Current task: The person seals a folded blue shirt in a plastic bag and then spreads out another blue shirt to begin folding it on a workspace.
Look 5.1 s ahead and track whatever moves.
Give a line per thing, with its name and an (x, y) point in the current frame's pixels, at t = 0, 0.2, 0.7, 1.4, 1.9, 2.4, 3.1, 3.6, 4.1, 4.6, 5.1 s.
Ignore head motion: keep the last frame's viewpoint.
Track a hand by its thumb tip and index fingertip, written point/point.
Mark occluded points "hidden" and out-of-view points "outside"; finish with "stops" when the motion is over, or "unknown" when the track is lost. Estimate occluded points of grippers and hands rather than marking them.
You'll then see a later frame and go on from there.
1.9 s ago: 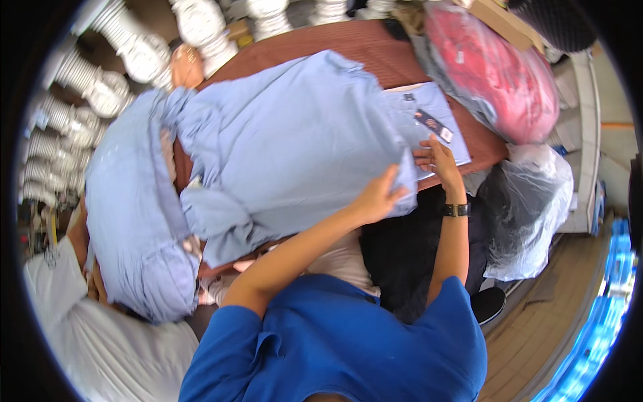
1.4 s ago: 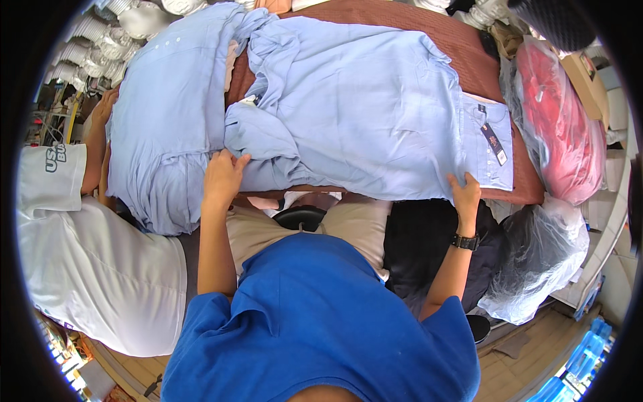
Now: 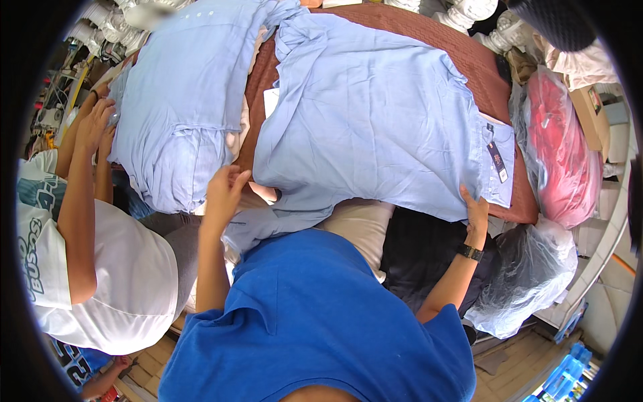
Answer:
light blue long-sleeved shirt: (367, 123) (372, 115) (372, 121) (358, 78) (367, 103) (361, 83) (350, 72) (261, 15) (252, 41) (126, 45) (354, 69)
left hand: (250, 181)/(241, 172) (261, 168)/(253, 170) (286, 195)/(287, 184) (211, 43)/(228, 39) (291, 135)/(272, 84) (375, 120)/(378, 115) (307, 94)/(297, 80) unknown
right hand: (466, 184)/(473, 184) (474, 185)/(476, 184) (471, 189)/(463, 188) (519, 108)/(514, 104) (434, 136)/(439, 146) (463, 96)/(469, 101) (457, 56)/(454, 58) unknown

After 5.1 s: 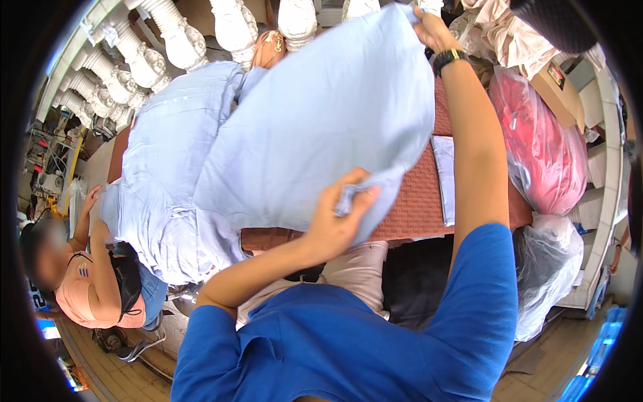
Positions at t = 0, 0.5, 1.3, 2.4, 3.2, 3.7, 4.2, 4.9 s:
light blue long-sleeved shirt: (316, 136) (351, 165) (345, 170) (337, 176) (335, 166) (340, 166) (340, 172) (335, 166)
left hand: (374, 190)/(375, 191) (449, 236)/(453, 227) (251, 236)/(246, 239) (260, 238)/(251, 240) (240, 182)/(232, 177) (281, 85)/(269, 83) (306, 90)/(296, 94) (267, 51)/(256, 45)
right hand: (412, 3)/(404, 5) (442, 67)/(450, 63) (457, 197)/(474, 189) (471, 215)/(476, 224) (462, 180)/(475, 172) (316, 122)/(318, 108) (312, 127)/(313, 111) (310, 127)/(313, 111)

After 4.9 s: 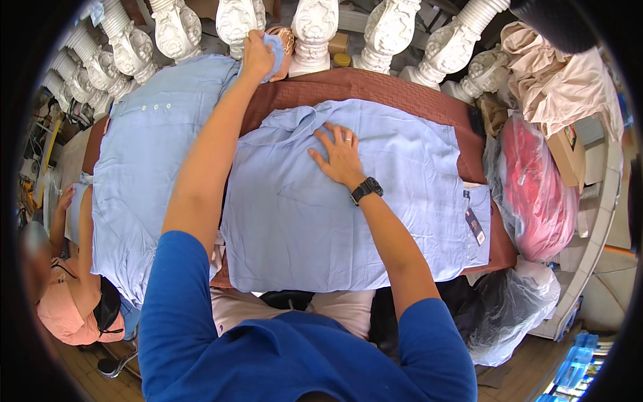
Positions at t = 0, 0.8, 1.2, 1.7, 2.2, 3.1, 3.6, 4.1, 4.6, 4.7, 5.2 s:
left hand: (273, 50)/(261, 41) (277, 79)/(266, 66) (278, 98)/(271, 92) (284, 113)/(277, 99) (287, 180)/(272, 154) (295, 229)/(286, 202) (145, 234)/(125, 222) (83, 179)/(81, 182) (91, 192)/(86, 183) (89, 200)/(83, 186) (77, 231)/(69, 209)
right hand: (313, 151)/(317, 132) (327, 137)/(330, 121) (405, 117)/(405, 107) (399, 129)/(409, 114) (397, 172)/(414, 153) unknown

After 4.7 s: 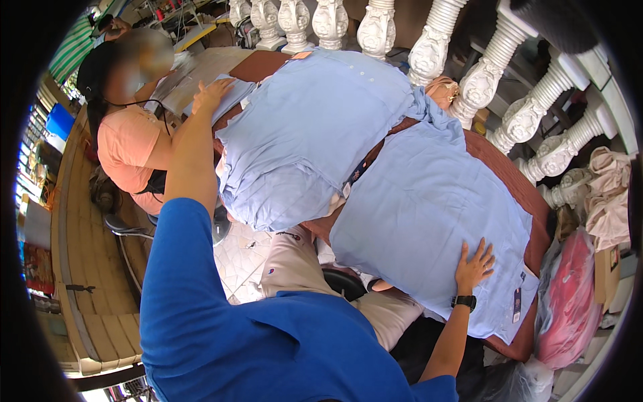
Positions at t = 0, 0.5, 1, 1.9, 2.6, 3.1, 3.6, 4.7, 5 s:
thin bundle of clear bags with white inserts: hidden hidden hidden (209, 48) (221, 51) (220, 47) (225, 54) (294, 32) (328, 83)
left hand: (219, 96)/(220, 82) (198, 105)/(204, 84) (205, 102)/(195, 88) (181, 66)/(191, 72) (205, 62)/(205, 62) (207, 57)/(205, 58) (206, 65)/(204, 64) (258, 45)/(266, 47) (299, 71)/(307, 73)

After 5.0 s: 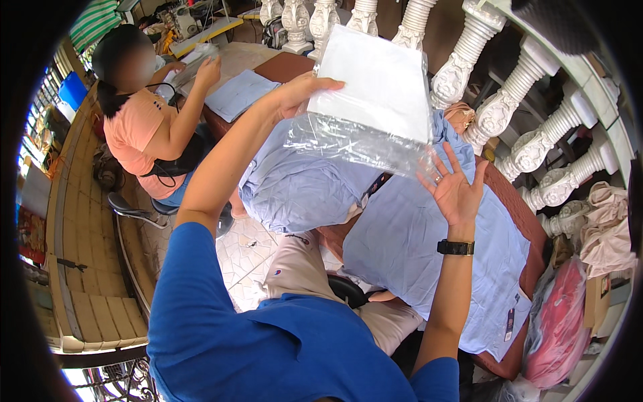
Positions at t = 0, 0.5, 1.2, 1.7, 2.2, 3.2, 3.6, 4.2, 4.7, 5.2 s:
thin bundle of clear bags with white inserts: (370, 98) (369, 126) (374, 143) (383, 149) (436, 213) hidden hidden hidden hidden hidden
thick stack of clear bags with white inserts: hidden hidden (241, 17) (256, 42) (379, 150) (472, 375) outside outside outside outside
left hand: (346, 82)/(349, 86) (348, 102)/(351, 107) (193, 49)/(224, 67) (241, 76)/(255, 81) (350, 140)/(342, 127) (462, 351)/(483, 323) (416, 374)/(432, 365) (402, 385)/(426, 380) (405, 390)/(428, 381) (433, 381)/(452, 378)
right hand: (487, 160)/(443, 143) (410, 155)/(406, 141) (407, 171)/(407, 154) (399, 172)/(401, 153) (433, 212)/(438, 186) (460, 394)/(469, 389) outside outside outside outside

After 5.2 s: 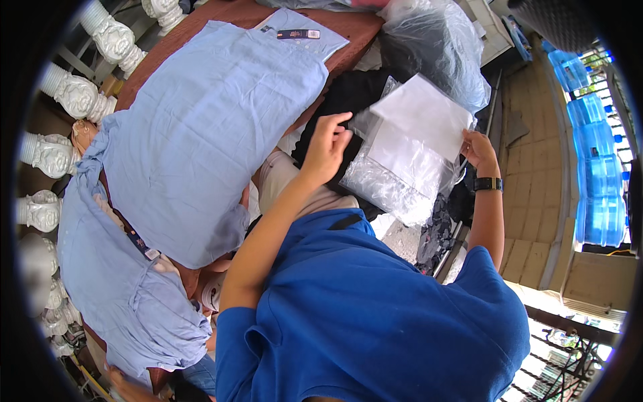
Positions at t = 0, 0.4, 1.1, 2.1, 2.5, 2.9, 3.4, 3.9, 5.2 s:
single clear bag with white insert: (420, 116) (365, 91) (174, 157) (170, 169) (183, 172) (190, 170) (207, 176) (215, 182) (215, 185)
left hand: (352, 139)/(350, 115) (334, 113)/(356, 97) (138, 200)/(142, 191) (122, 198)/(121, 197) (128, 209)/(128, 209) (134, 214)/(135, 222) (150, 193)/(152, 199) (161, 195)/(160, 212) (179, 212)/(168, 222)
right hand: (461, 126)/(458, 128) (417, 83)/(416, 85) (215, 131)/(222, 120) (127, 183)/(130, 179) (136, 182)/(136, 181) (140, 172)/(143, 169) (150, 166)/(155, 160) (159, 161)/(164, 157) (159, 161)/(163, 155)

